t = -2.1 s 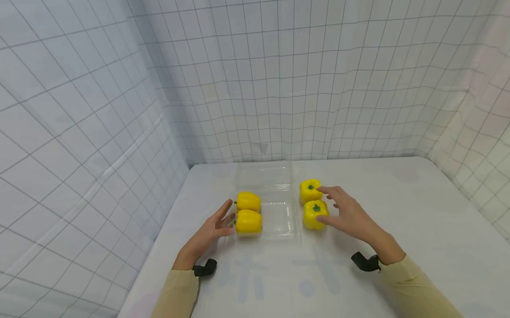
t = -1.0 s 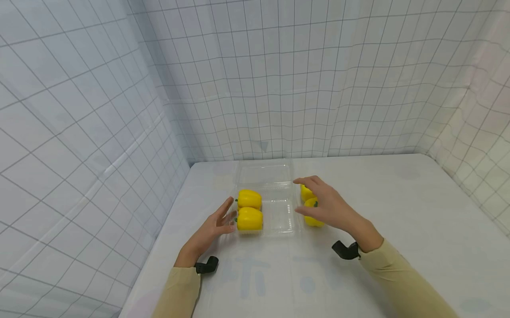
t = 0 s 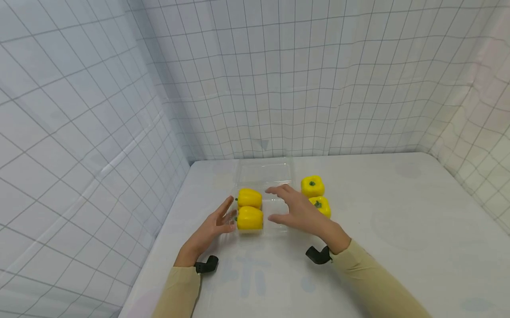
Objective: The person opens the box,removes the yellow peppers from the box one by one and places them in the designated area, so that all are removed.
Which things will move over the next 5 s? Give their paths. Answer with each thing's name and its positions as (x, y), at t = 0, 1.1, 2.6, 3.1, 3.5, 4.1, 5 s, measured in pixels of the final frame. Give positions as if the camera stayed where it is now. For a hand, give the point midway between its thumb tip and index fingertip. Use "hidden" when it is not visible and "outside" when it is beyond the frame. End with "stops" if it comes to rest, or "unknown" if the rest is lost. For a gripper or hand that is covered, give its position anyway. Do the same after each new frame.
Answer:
yellow bell pepper: (250, 218) (250, 218) (251, 218) (254, 216) (255, 216) (259, 212) (269, 203)
right hand: (259, 205) (241, 215) (237, 216) (241, 214) (242, 214) (245, 212) (257, 204)

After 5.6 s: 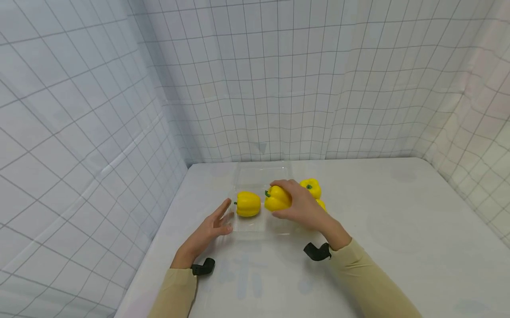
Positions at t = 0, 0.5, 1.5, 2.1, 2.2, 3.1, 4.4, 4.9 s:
yellow bell pepper: (278, 199) (290, 191) (314, 177) (323, 174) (326, 173) (332, 179) (332, 190) (332, 191)
right hand: (264, 199) (276, 192) (302, 177) (311, 173) (313, 173) (321, 179) (318, 190) (317, 191)

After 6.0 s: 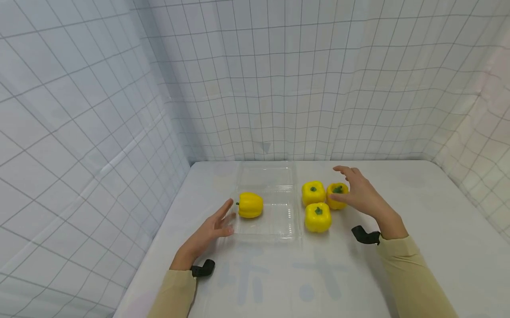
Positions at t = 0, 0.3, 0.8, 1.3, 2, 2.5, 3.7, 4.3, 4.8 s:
right hand: (323, 182) (317, 180) (301, 184) (278, 191) (256, 198) (245, 202) (236, 205) stops

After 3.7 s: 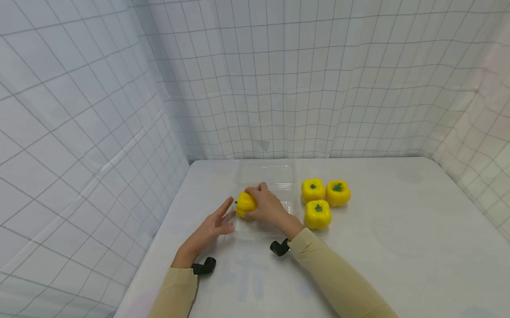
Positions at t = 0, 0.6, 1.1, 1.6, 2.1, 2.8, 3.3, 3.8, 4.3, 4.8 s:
yellow bell pepper: (248, 205) (247, 210) (248, 208) (248, 204) (251, 199) (258, 196) (267, 191) (277, 185) (290, 183) (306, 181)
right hand: (236, 203) (236, 207) (236, 207) (237, 203) (239, 199) (247, 196) (257, 191) (268, 185) (281, 183) (297, 181)

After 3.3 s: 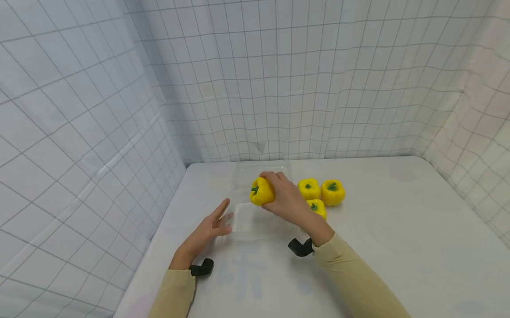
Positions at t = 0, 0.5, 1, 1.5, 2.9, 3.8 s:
yellow bell pepper: (263, 192) (273, 186) (286, 183) (301, 181) (337, 193) (342, 210)
right hand: (253, 191) (265, 186) (277, 183) (292, 181) (332, 192) (335, 209)

